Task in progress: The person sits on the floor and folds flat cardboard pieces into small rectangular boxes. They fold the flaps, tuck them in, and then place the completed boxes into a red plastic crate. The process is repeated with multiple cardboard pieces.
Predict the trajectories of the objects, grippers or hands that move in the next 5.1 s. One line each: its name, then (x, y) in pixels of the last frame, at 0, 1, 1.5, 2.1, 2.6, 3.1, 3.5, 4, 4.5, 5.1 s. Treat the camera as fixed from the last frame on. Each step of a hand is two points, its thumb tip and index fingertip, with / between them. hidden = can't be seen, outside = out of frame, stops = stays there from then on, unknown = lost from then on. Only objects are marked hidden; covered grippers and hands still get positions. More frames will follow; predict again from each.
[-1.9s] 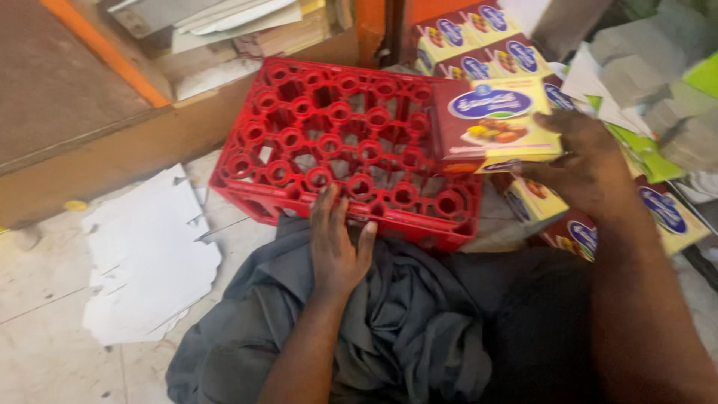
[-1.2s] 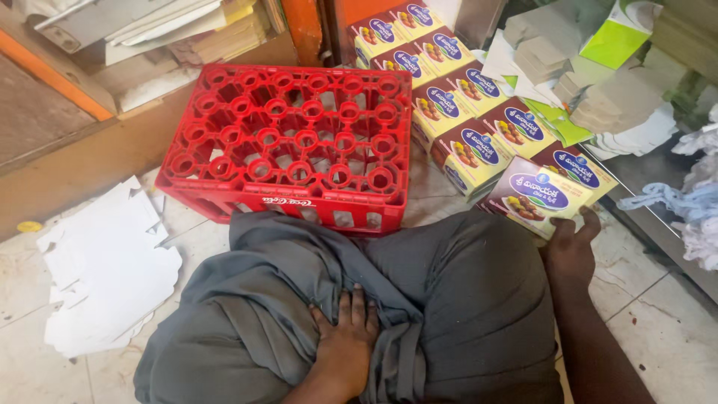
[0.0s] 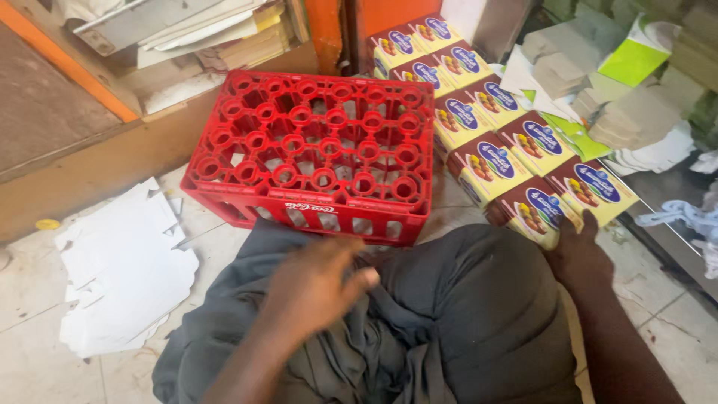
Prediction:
assembled maroon and yellow sweet box: (532, 214) (509, 236) stops
flat die-cut cardboard box blank: (126, 267) (126, 267) (126, 267) (104, 271) (172, 176) (290, 153) (283, 152) (249, 142) stops
red plastic crate: (314, 151) (286, 168) (272, 167) stops
left hand: (371, 279)/(356, 246) (257, 231)/(235, 220) (138, 242)/(123, 238) (132, 288)/(132, 296) (252, 205)/(245, 206) (298, 238)/(285, 224) (304, 230)/(286, 230) (95, 220)/(126, 168) (67, 149)/(100, 112) (92, 139)/(120, 110)
right hand: (535, 249)/(564, 216) (337, 220)/(330, 190) (325, 226)/(334, 197) (335, 228)/(341, 196) (314, 207)/(317, 164) (341, 225)/(342, 197) (332, 229)/(334, 190) (306, 276)/(294, 220) (285, 270)/(276, 217) (288, 281)/(282, 223)

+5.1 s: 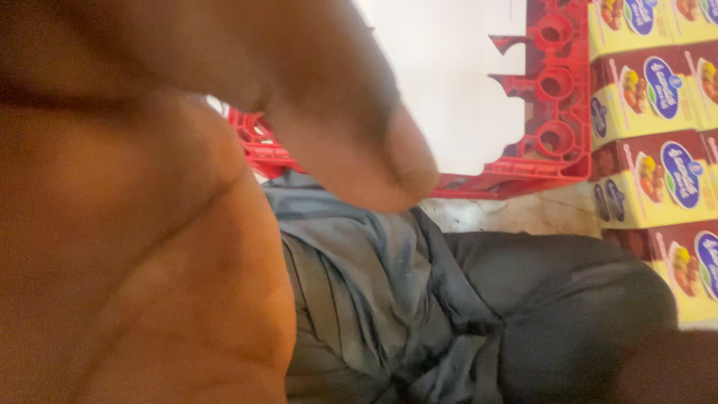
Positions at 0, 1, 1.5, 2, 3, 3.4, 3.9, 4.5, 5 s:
flat die-cut cardboard box blank: (454, 67) (438, 45) (429, 50) (426, 45) (427, 48) (421, 49) (430, 46) (409, 47) (353, 73)
left hand: (211, 14)/outside (415, 163)/(397, 138) (413, 167)/(395, 151) (413, 149)/(397, 135) (389, 152)/(371, 103) (394, 150)/(380, 111) (399, 147)/(385, 106) (412, 156)/(386, 119) (395, 166)/(376, 128)
right hand: (396, 251)/(408, 173) (444, 187)/(445, 125) (459, 178)/(453, 134) (448, 158)/(453, 138) (451, 196)/(474, 145) (427, 200)/(455, 142) (422, 201)/(441, 142) (430, 202)/(443, 140) (451, 174)/(453, 142)

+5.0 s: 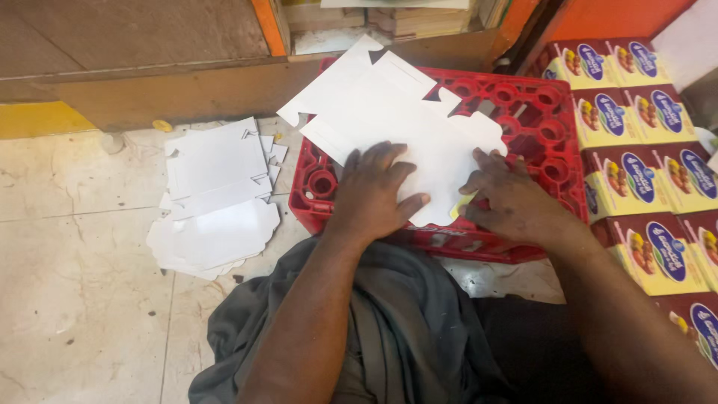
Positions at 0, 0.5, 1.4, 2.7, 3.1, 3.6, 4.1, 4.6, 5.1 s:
flat die-cut cardboard box blank: (393, 129) (387, 123) (384, 135) (374, 155) (378, 155) (376, 151) (389, 152) (402, 145) (403, 146)
left hand: (426, 199)/(412, 169) (426, 200)/(405, 174) (413, 205)/(417, 189) (428, 181)/(418, 157) (411, 186)/(394, 150) (406, 176)/(398, 150) (419, 200)/(413, 177) (418, 193)/(418, 185) (417, 178)/(400, 137)
right hand: (466, 214)/(467, 189) (454, 187)/(476, 157) (474, 183)/(477, 160) (417, 232)/(436, 179) (420, 237)/(435, 182) (406, 241)/(426, 173) (415, 234)/(433, 180) (426, 235)/(443, 175) (422, 242)/(425, 174)

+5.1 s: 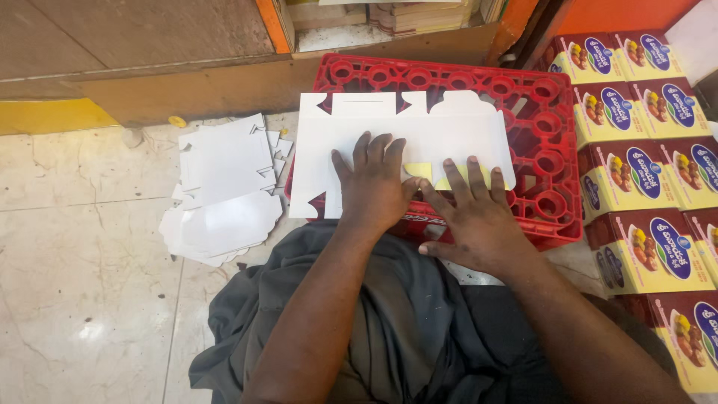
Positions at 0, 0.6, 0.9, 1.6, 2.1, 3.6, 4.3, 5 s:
flat die-cut cardboard box blank: (402, 149) (398, 150) (397, 149) (425, 144) (427, 142) (451, 146) (459, 144) (470, 141)
left hand: (416, 183)/(398, 140) (402, 189)/(392, 155) (400, 191)/(398, 159) (392, 211)/(391, 197) (390, 171)/(401, 153) (432, 222)/(402, 169) (432, 243)/(410, 179) (386, 208)/(377, 201)
right hand: (421, 249)/(424, 179) (416, 255)/(419, 183) (411, 257)/(414, 182) (433, 234)/(439, 182) (431, 236)/(441, 184) (427, 229)/(427, 187) (427, 241)/(436, 182) (433, 225)/(453, 176)

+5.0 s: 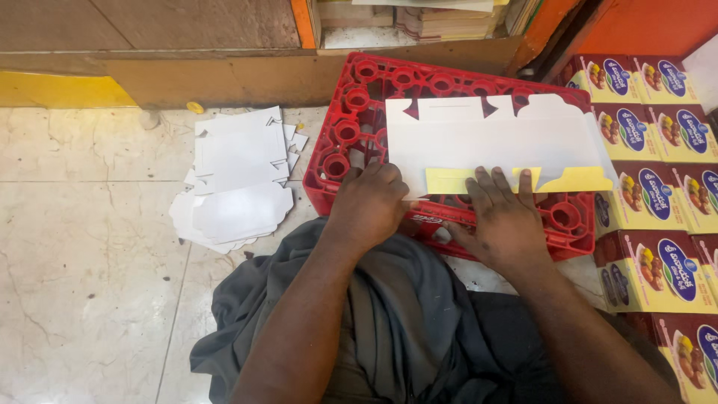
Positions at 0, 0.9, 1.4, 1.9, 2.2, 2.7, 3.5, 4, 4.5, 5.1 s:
flat die-cut cardboard box blank: (496, 146) (493, 149) (469, 144) (468, 144) (486, 160) (523, 167) (513, 176) (510, 176) (510, 178) (515, 179)
left hand: (407, 205)/(398, 198) (406, 198)/(408, 199) (452, 232)/(443, 232) (460, 227)/(442, 220) (432, 215)/(420, 195) (501, 293)/(485, 275) (418, 216)/(426, 191) (429, 185)/(418, 178) (422, 184)/(419, 159) (407, 182)/(401, 147)
right hand: (451, 227)/(474, 180) (453, 224)/(474, 186) (462, 226)/(480, 183) (470, 226)/(482, 183) (503, 191)/(513, 181) (470, 209)/(498, 174) (489, 206)/(506, 192) (487, 208)/(497, 192) (429, 244)/(435, 185) (443, 235)/(447, 191)

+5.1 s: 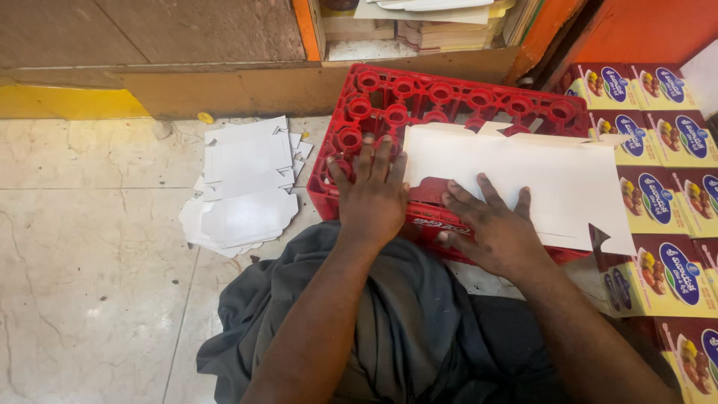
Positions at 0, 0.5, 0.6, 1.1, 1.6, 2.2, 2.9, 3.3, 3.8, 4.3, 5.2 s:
flat die-cut cardboard box blank: (514, 184) (513, 185) (513, 184) (513, 181) (514, 183) (505, 168) (504, 171) (502, 171) (480, 166) stops
left hand: (407, 188)/(401, 153) (456, 231)/(433, 180) (443, 226)/(423, 179) (468, 243)/(455, 195) (469, 249)/(456, 198) (468, 237)/(443, 185) (458, 237)/(424, 179) (476, 257)/(450, 185) (472, 244)/(460, 190) (473, 246)/(457, 192) (461, 237)/(456, 190)
right hand: (444, 239)/(448, 197) (449, 246)/(450, 194) (449, 247)/(453, 193) (485, 238)/(484, 195) (488, 204)/(486, 186) (484, 236)/(490, 190) (471, 247)/(485, 192) (474, 244)/(484, 195) (499, 232)/(501, 207) (501, 193)/(509, 182) (497, 247)/(507, 197)

